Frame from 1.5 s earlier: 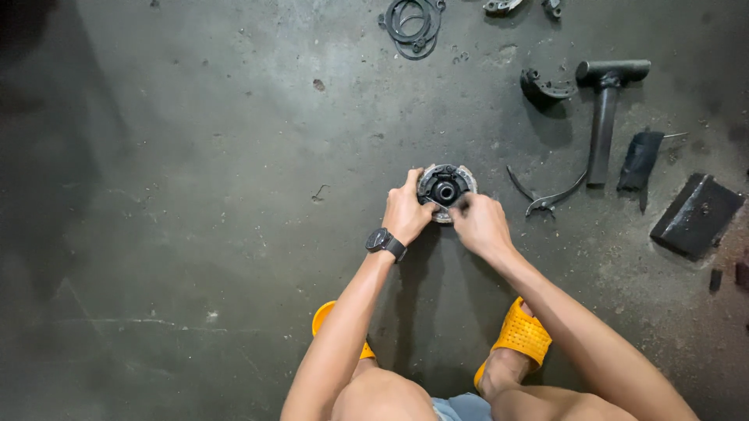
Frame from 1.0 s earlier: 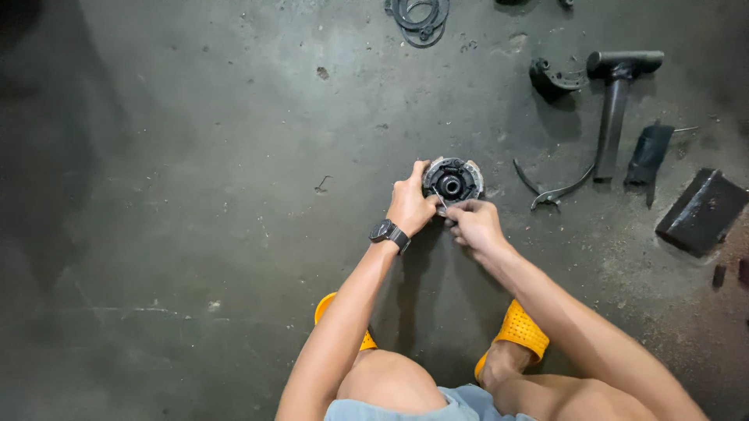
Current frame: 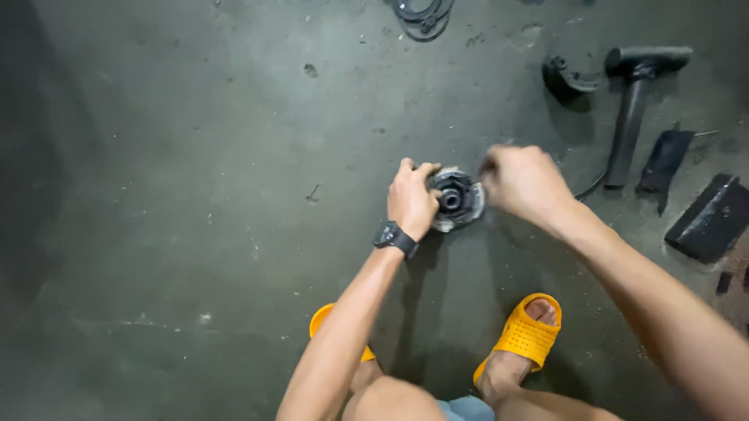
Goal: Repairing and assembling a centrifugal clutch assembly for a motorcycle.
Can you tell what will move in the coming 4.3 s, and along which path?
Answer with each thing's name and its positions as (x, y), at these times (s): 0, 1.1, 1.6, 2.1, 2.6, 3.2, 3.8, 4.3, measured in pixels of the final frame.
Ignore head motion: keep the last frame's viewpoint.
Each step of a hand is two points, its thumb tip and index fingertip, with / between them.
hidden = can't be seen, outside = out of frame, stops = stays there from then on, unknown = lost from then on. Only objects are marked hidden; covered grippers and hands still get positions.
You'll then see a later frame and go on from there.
round centrifugal clutch assembly: (453, 199) (424, 161) (424, 161) (429, 157) (429, 160) (429, 161) (422, 160) (430, 154)
metal pliers: (589, 191) (535, 207) (476, 178) (465, 163) (468, 178) (464, 183) (476, 174) (456, 148)
left hand: (433, 192)/(437, 166) (445, 192)/(404, 136) (451, 188)/(410, 131) (450, 187)/(413, 131) (454, 184)/(414, 130) (452, 183)/(414, 132) (450, 196)/(405, 132) (443, 186)/(409, 126)
right hand: (489, 176)/(488, 169) (525, 184)/(514, 189) (481, 159)/(471, 151) (461, 151)/(460, 144) (471, 157)/(466, 151) (474, 151)/(464, 143) (482, 154)/(475, 150) (462, 125)/(455, 123)

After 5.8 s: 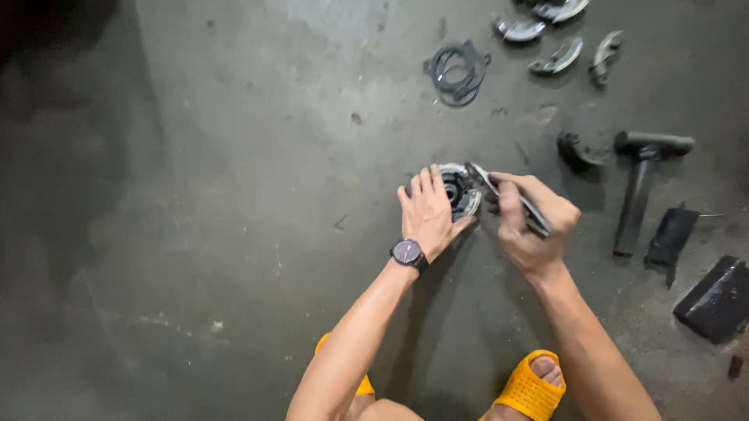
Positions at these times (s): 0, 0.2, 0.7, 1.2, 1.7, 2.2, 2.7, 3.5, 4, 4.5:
metal pliers: (506, 196) (492, 188) (502, 186) (503, 210) (508, 217) (514, 223) (521, 229) stops
wide black ring plate: (456, 69) (456, 69) (456, 69) (456, 69) (459, 53) (494, 153) (444, 194) (445, 191) (439, 186) (439, 186)
narrow three-eared retaining ring: (453, 71) (453, 71) (453, 71) (453, 71) (453, 71) (453, 71) (453, 71) (453, 71) (456, 61) (415, 92)
left hand: (473, 221)/(432, 165) (471, 213)/(431, 160) (473, 213)/(431, 161) (459, 221)/(426, 161) (395, 243)/(390, 170) (391, 240)/(386, 169) (420, 185)/(411, 177) (422, 189)/(411, 182) (416, 190)/(406, 188) (415, 182)/(404, 184)
right hand: (503, 178)/(495, 173) (479, 169)/(478, 167) (481, 154)/(476, 154) (495, 206)/(522, 205) (455, 57)/(478, 53) (503, 157)/(505, 152) (465, 195)/(467, 191) (468, 194)/(484, 188) (455, 82)/(458, 73) (426, 123)/(425, 115)

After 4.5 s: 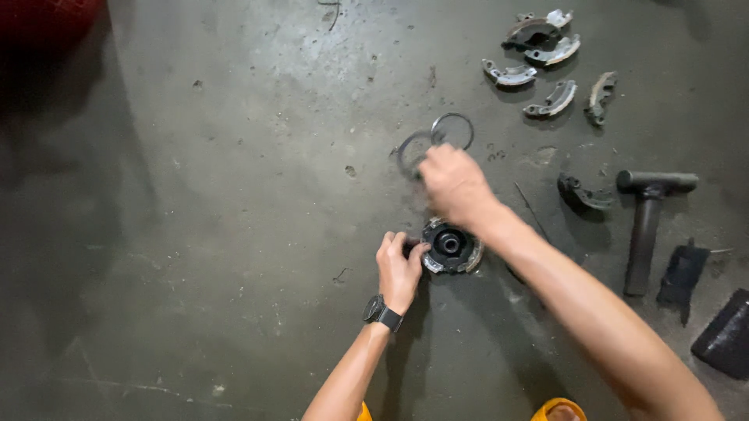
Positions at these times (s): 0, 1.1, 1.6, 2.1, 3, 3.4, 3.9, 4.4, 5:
thin metal ring washer: (453, 132) (452, 230) (447, 259) (447, 260) (452, 250) (452, 250) hidden hidden hidden
narrow three-eared retaining ring: (419, 154) (406, 179) (406, 179) (406, 179) (387, 193) (395, 208) (454, 247) (450, 260) (447, 260)
left hand: (423, 244)/(412, 246) (425, 255)/(416, 256) (428, 257)/(412, 256) (428, 259)/(413, 256) (375, 185)/(365, 174) (387, 202)/(380, 192) (433, 257)/(430, 246) (423, 248)/(414, 241) (424, 251)/(411, 245)
right hand: (431, 184)/(431, 177) (474, 223)/(475, 216) (470, 252)/(477, 244) (469, 255)/(481, 248) (487, 272)/(485, 271) (479, 268)/(475, 263) (477, 258)/(471, 256) (468, 258)/(467, 258) (468, 244)/(478, 241)

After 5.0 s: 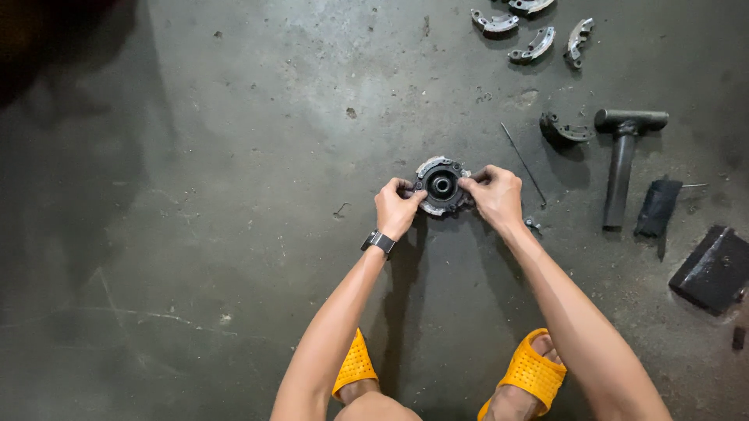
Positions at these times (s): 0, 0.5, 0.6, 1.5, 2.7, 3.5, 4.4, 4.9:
metal pliers: (530, 220) (530, 220) (530, 220) (510, 203) (524, 198) (463, 185) (463, 182) (481, 183)
narrow three-eared retaining ring: (441, 187) (444, 186) (445, 185) (447, 166) stops
left hand: (422, 191)/(410, 187) (424, 189)/(412, 188) (425, 188)/(412, 189) (413, 134)/(412, 128) (419, 136)/(422, 131) (444, 168)/(441, 162) (449, 171)/(444, 163) (413, 166)/(415, 159)
right hand: (462, 179)/(472, 179) (466, 183)/(479, 184) (464, 186)/(475, 185) (503, 216)/(520, 199) (513, 208)/(505, 219) (457, 188)/(466, 201) (461, 185)/(468, 200) (482, 185)/(483, 190)

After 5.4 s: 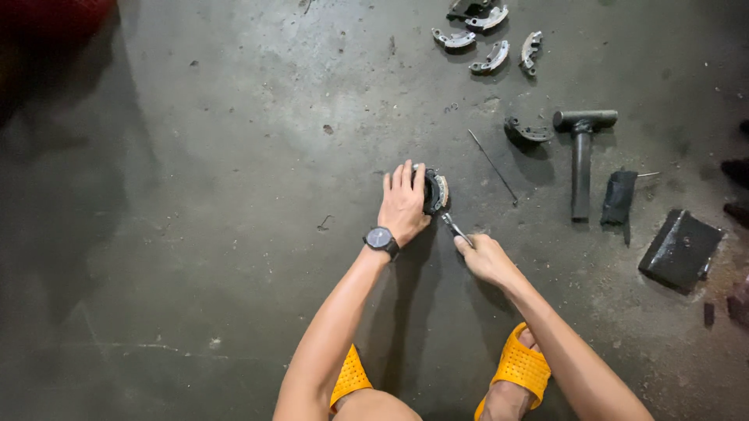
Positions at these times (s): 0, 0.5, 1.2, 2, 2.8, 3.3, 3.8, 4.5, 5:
metal pliers: (460, 234) (448, 220) (452, 227) (448, 229) (446, 232) (442, 232) (444, 232) (467, 239) (498, 238)
left hand: (426, 220)/(418, 164) (423, 215)/(414, 160) (364, 206)/(356, 192) (387, 211)/(383, 207) (398, 218)/(399, 221) (424, 216)/(419, 215) (424, 228)/(422, 216) (422, 228)/(421, 218) (420, 220)/(419, 216)
right hand: (458, 240)/(463, 247) (445, 226)/(453, 231) (447, 232)/(452, 237) (443, 235)/(449, 244) (442, 236)/(447, 242) (439, 238)/(445, 242) (441, 237)/(446, 241) (466, 249)/(474, 250) (494, 252)/(507, 233)

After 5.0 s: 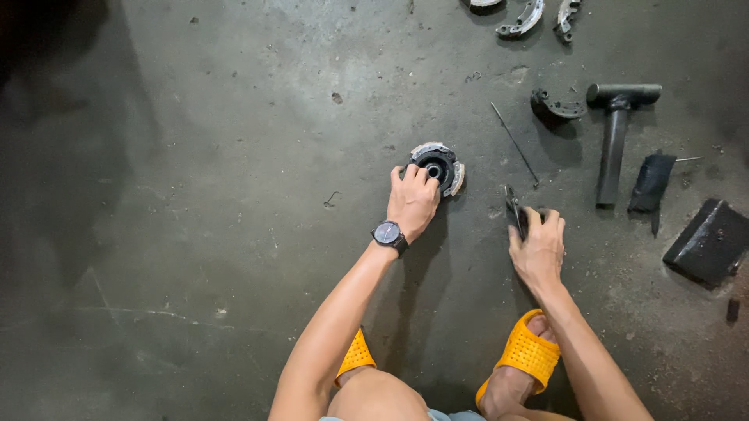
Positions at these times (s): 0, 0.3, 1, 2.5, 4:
round centrifugal clutch assembly: (434, 172) (430, 173) (435, 172) (446, 162) (436, 159)
metal pliers: (516, 213) (512, 213) hidden (513, 228) (513, 228)
left hand: (435, 191)/(434, 186) (375, 162)/(373, 156) (420, 180)/(415, 183) (412, 156)/(435, 157) (419, 168)/(416, 155)
right hand: (511, 228)/(527, 209) (502, 220)/(515, 207) (456, 177)/(466, 160) (478, 144)/(479, 151) (470, 166)/(471, 160)

